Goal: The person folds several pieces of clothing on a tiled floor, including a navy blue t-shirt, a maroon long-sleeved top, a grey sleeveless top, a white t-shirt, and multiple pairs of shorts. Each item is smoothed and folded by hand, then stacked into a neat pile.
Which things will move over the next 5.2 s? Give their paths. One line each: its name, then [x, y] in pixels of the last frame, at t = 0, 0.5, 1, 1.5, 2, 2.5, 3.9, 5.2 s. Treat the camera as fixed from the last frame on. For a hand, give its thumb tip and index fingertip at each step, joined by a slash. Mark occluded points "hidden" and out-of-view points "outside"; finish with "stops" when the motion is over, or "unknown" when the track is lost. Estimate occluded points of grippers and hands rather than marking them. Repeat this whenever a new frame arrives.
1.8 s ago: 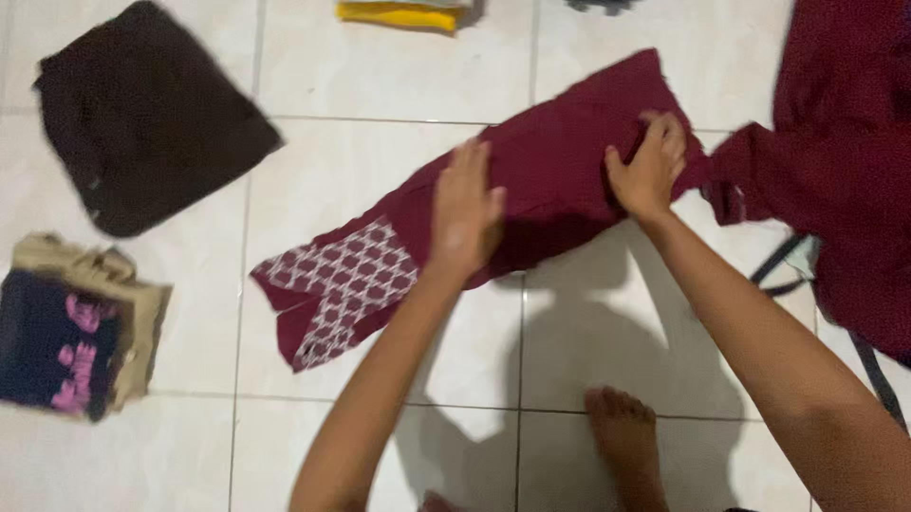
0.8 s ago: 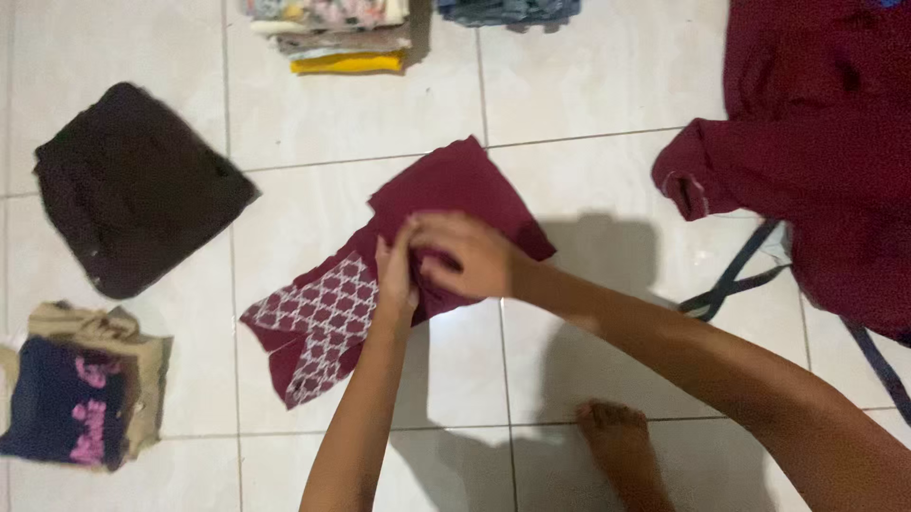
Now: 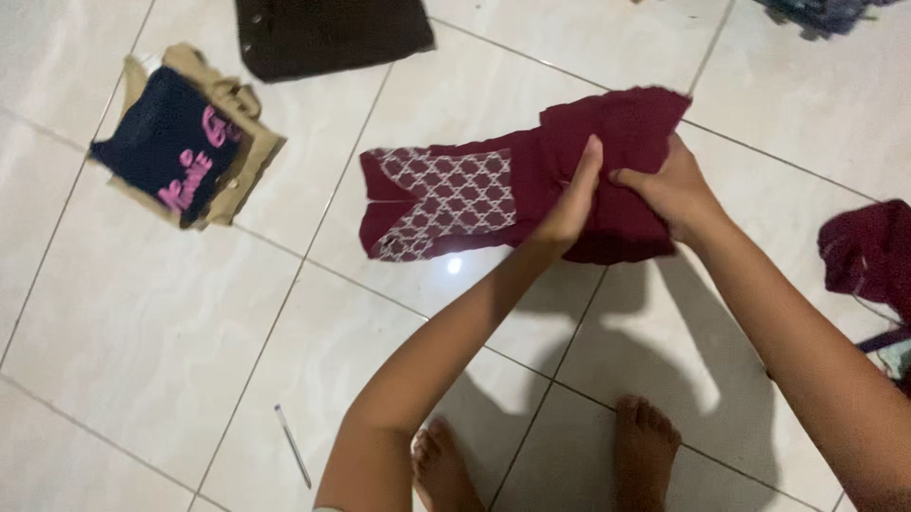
maroon top with white pattern and pink bear: [541, 185] [425, 209] [426, 195] [408, 208] [352, 180] [89, 104] [148, 139] [148, 139]
left hand: [591, 154]/[596, 148] [374, 205]/[366, 200] [357, 174]/[420, 162] [387, 214]/[373, 219] [326, 204]/[308, 192] [87, 116]/[0, 144] [337, 62]/[296, 12] outside
right hand: [616, 175]/[638, 137] [429, 202]/[444, 150] [441, 233]/[445, 184] [440, 219]/[440, 183] [392, 191]/[393, 159] [173, 103]/[148, 70] [348, 74]/[377, 30] outside

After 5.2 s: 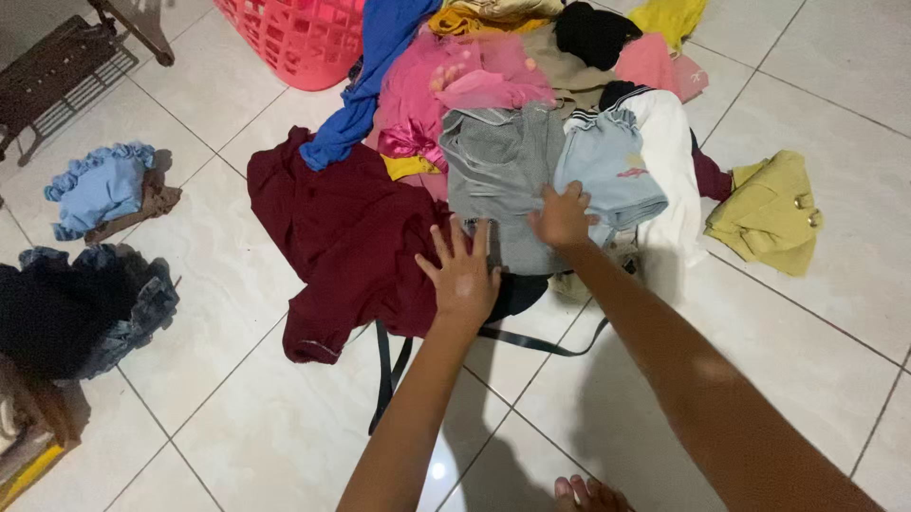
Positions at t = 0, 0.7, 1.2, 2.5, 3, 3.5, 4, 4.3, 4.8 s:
grey sleeveless dress: [501, 178] [334, 175] [50, 404] outside outside [210, 493] outside outside [206, 510]
left hand: [497, 272]/[479, 219] [253, 195]/[249, 179] outside outside outside outside outside outside outside
right hand: [529, 218]/[546, 185] [341, 248]/[334, 123] [64, 345]/[92, 317] outside [115, 439]/[69, 463] [270, 475]/[215, 455] [281, 468]/[220, 458] [264, 504]/[188, 492] [298, 481]/[238, 472]

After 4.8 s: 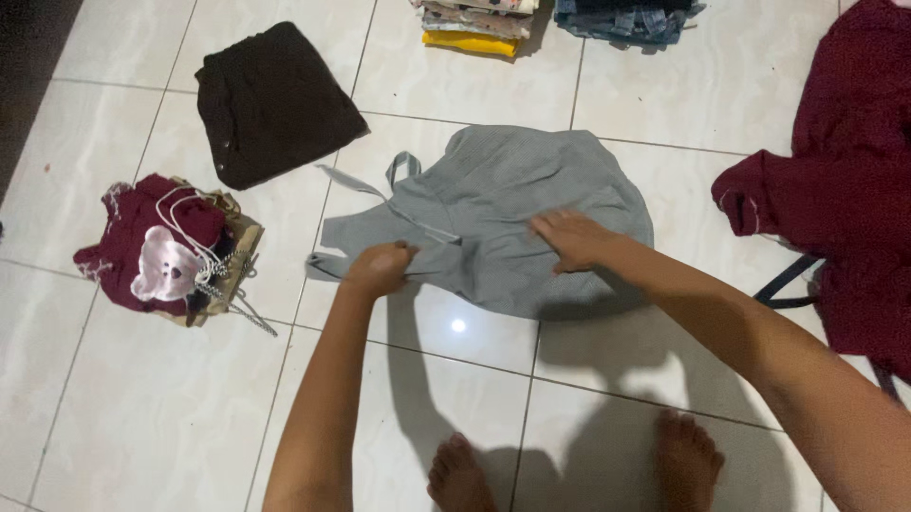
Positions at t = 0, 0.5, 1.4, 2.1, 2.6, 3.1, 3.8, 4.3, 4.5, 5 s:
grey sleeveless dress: [491, 220] [525, 154] [490, 189] [496, 192] [495, 196] [468, 211] [473, 223] [487, 215] [483, 224] [474, 225]
left hand: [408, 277]/[415, 252] [297, 163]/[294, 133] [395, 290]/[387, 268] [384, 302]/[372, 279] [380, 349]/[376, 325] [363, 296]/[339, 288] [412, 197]/[414, 183] [387, 188]/[385, 171] [378, 235]/[384, 213] [357, 228]/[352, 206]
right hand: [552, 279]/[527, 224] [716, 64]/[714, 59] [632, 215]/[635, 210] [647, 192]/[654, 185] [612, 129]/[619, 105] [574, 188]/[571, 156] [480, 169]/[457, 147] [602, 146]/[587, 119] [589, 235]/[559, 214] [569, 266]/[559, 244]

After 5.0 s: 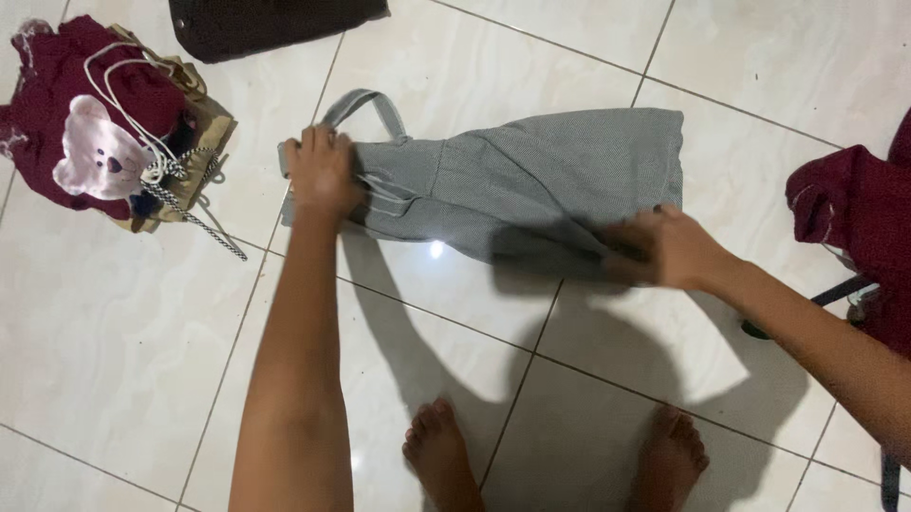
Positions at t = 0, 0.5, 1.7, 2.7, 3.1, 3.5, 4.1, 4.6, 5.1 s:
grey sleeveless dress: [505, 192] [500, 198] [547, 185] [621, 210] [578, 191] [372, 122] [87, 98] [53, 75] hidden
left hand: [351, 171]/[346, 141] [574, 199]/[567, 149] [485, 171]/[480, 173] [634, 194]/[640, 118] [553, 212]/[527, 176] [353, 163]/[316, 126] [97, 130]/[68, 135] [146, 83]/[107, 58] [745, 100]/[767, 28]
right hand: [615, 264]/[606, 232] [580, 196]/[602, 145] [502, 162]/[504, 138] [606, 302]/[611, 320] [613, 217]/[624, 207] [421, 160]/[443, 100] [133, 67]/[109, 26] [264, 122]/[234, 93] [767, 98]/[874, 28]

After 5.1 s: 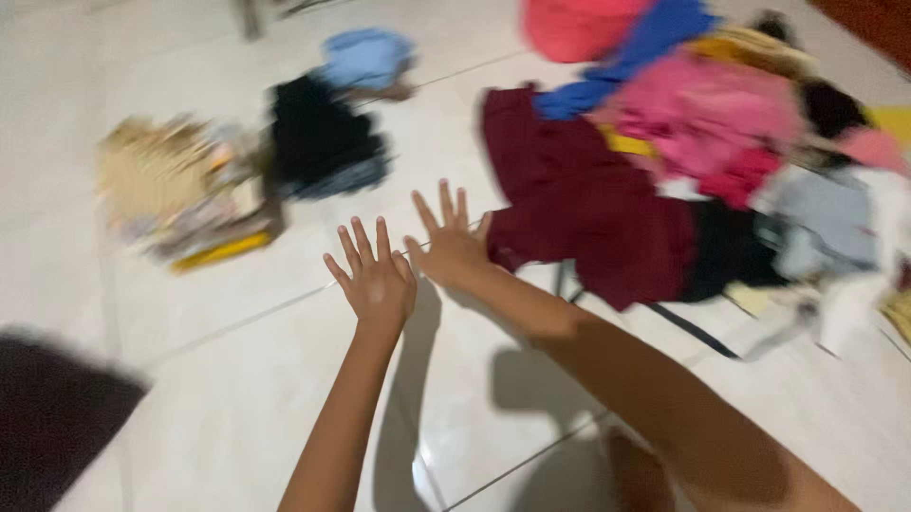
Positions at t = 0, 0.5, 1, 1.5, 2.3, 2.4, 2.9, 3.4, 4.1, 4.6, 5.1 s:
light blue denim shorts: [826, 220] [826, 220] [826, 220] [809, 227] [860, 158] [846, 170] [781, 228] outside outside [667, 168] [535, 328]
yellow shorts: [898, 310] [898, 310] [898, 310] [898, 310] [898, 310] [898, 310] [898, 310] [896, 270] [831, 181] [639, 129] [541, 269]
white dress with black sailor collar: [871, 249] [871, 249] [871, 249] [871, 249] [898, 97] outside [860, 114] [860, 114] [860, 114] [860, 114] [728, 195]
left hand: [400, 251]/[378, 221] [670, 239]/[658, 199] [713, 228]/[710, 186] [786, 242]/[770, 164] [833, 172]/[841, 124] [835, 172]/[821, 127] [766, 210]/[703, 185] outside [870, 128]/outside [656, 147]/[669, 100] [591, 280]/[570, 215]
right hand: [407, 243]/[416, 192] [707, 247]/[766, 189] [714, 195]/[752, 134] [745, 200]/[804, 174] [843, 132]/[853, 120] [826, 92]/[869, 48] [818, 190]/[863, 185] [867, 263]/[904, 252] [872, 106]/[871, 128] [727, 95]/[730, 80] [608, 195]/[629, 158]

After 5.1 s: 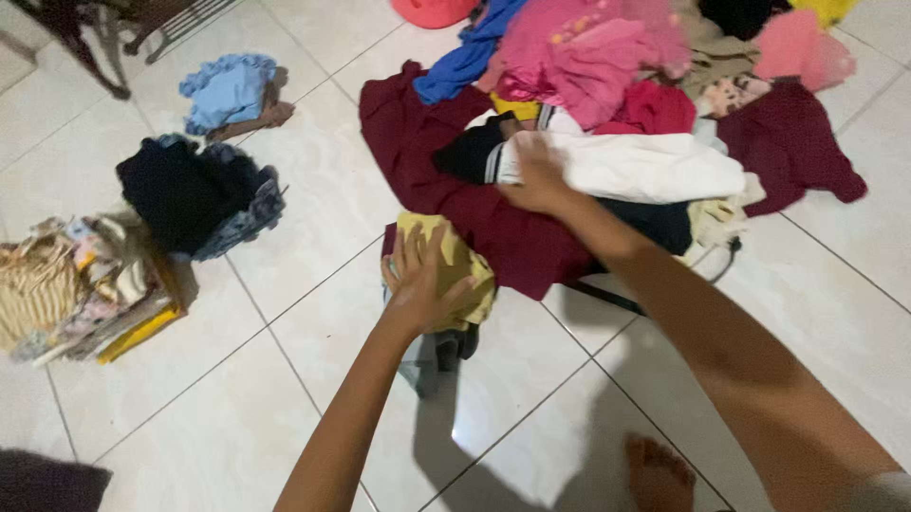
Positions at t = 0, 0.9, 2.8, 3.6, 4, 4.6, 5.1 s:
yellow shorts: [453, 270] [472, 264] stops
white dress with black sailor collar: [605, 164] [215, 389] [136, 424] [245, 411] [249, 407] [270, 399] [281, 399]
left hand: [472, 286]/[439, 224] [192, 282]/[163, 265] [34, 491]/[53, 471] outside/[240, 503] outside [236, 485]/[223, 490] [243, 493]/[224, 493]
right hand: [500, 183]/[514, 139] [265, 329]/[226, 191] [127, 298]/[122, 239] [340, 393]/[334, 370] [354, 362]/[367, 347] [381, 347]/[386, 337] [385, 357]/[382, 330]

